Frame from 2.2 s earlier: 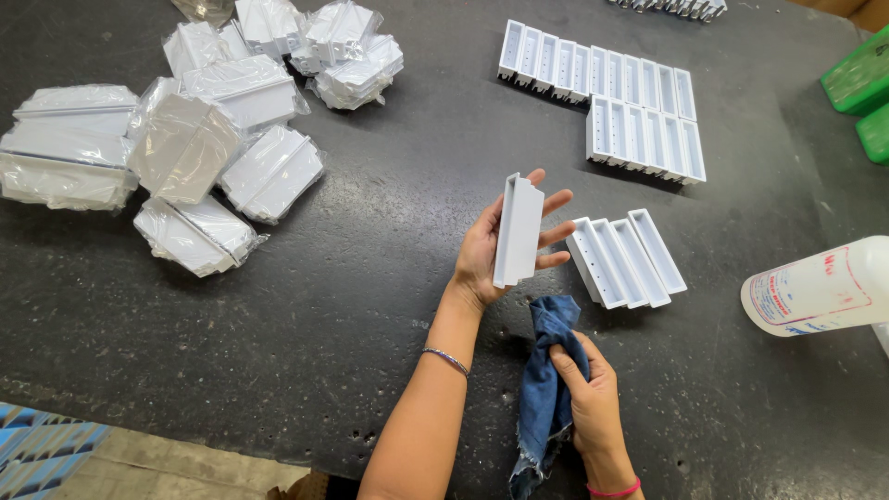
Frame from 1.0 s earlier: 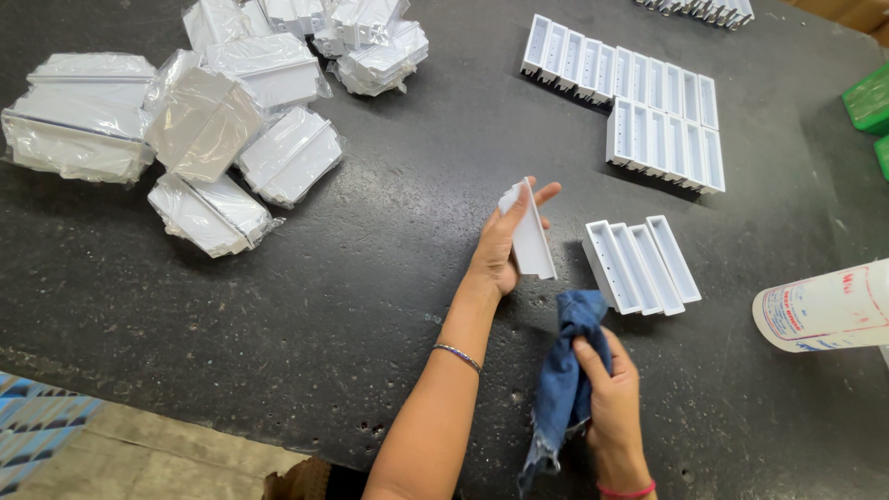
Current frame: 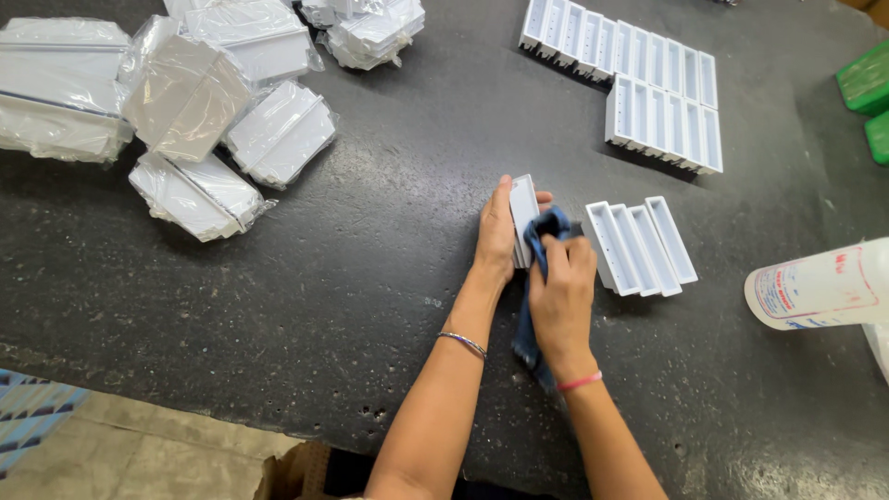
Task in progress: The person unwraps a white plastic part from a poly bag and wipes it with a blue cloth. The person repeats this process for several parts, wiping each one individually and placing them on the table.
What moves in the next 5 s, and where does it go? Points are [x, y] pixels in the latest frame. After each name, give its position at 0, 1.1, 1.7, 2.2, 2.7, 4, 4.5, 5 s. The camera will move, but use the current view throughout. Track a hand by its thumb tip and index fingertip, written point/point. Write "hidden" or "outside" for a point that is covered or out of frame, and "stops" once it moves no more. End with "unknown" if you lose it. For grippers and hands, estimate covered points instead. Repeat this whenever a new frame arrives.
blue cloth: [539, 278] [757, 297] [773, 302] [796, 312] [793, 316] [756, 304] [620, 252] [546, 267]
white rectangular plastic part: [524, 218] [492, 230] [538, 164] [604, 103] stops
white rectangular plastic part: [610, 249] [610, 249] [610, 249] [610, 249] [610, 249] [557, 231] [561, 235] [569, 226]
left hand: [501, 179]/[532, 185] [516, 189]/[506, 170] [568, 193]/[561, 174] [648, 144]/[649, 113] [641, 151]/[650, 105] [567, 188]/[592, 209] [566, 186]/[581, 198] [567, 188]/[583, 203]
right hand: [536, 261]/[540, 239] [787, 288]/[799, 282] [807, 286]/[822, 282] [840, 287]/[854, 283] [840, 289]/[852, 284] [797, 281]/[798, 280] [635, 229]/[647, 213] [567, 284]/[555, 259]

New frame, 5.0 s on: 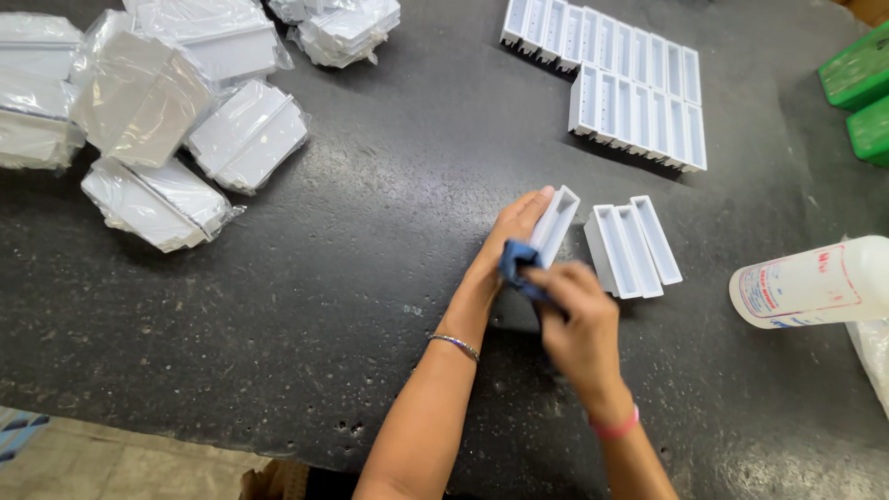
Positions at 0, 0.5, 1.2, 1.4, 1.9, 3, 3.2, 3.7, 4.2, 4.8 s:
blue cloth: [525, 275] [578, 243] [589, 239] [588, 247] [591, 258] [517, 317] [518, 313] [547, 307] [608, 353] [612, 356]
white rectangular plastic part: [551, 229] [549, 250] [553, 253] [555, 253] [560, 252] [524, 203] [519, 206] [511, 208] [545, 246] [555, 289]
left hand: [548, 190]/[565, 205] [554, 193]/[577, 206] [563, 196]/[580, 208] [563, 196]/[574, 211] [567, 198]/[574, 214] [488, 168]/[515, 178] [484, 168]/[512, 178] [474, 170]/[507, 174] [563, 196]/[594, 222] [609, 250]/[604, 283]
right hand: [547, 293]/[534, 266] [585, 220]/[587, 201] [596, 199]/[609, 186] [597, 202]/[608, 193] [598, 206]/[608, 195] [523, 275]/[535, 265] [527, 270]/[541, 260] [553, 270]/[566, 258] [645, 313]/[622, 304] [674, 307]/[661, 291]

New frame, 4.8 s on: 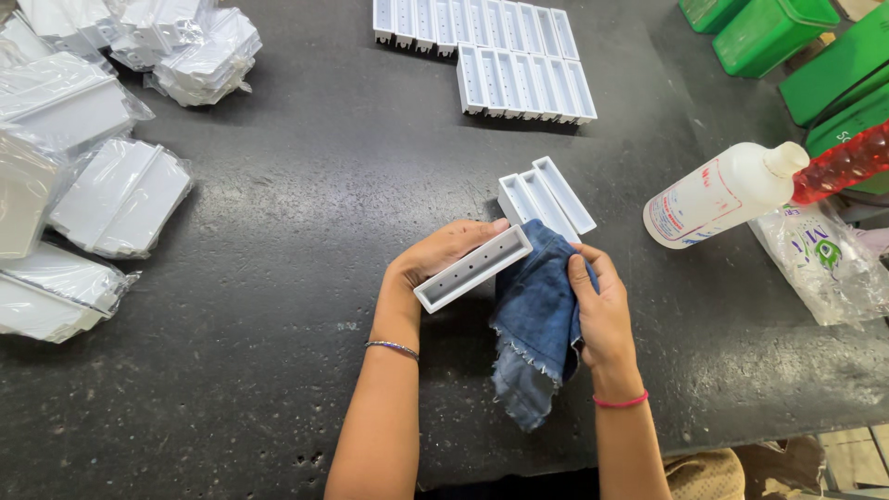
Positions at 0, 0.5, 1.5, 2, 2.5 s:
blue cloth: [535, 317] [528, 316] [526, 327] [567, 319] [835, 198]
white rectangular plastic part: [474, 268] [471, 268] [471, 275] [488, 299] [480, 259]
left hand: [504, 220]/[511, 251] [501, 221]/[508, 252] [502, 233]/[515, 259] [532, 264]/[548, 272] [509, 210]/[530, 223]
right hand: [574, 257]/[564, 244] [548, 288]/[533, 278] [558, 297]/[547, 276] [595, 266]/[581, 253] [869, 163]/outside

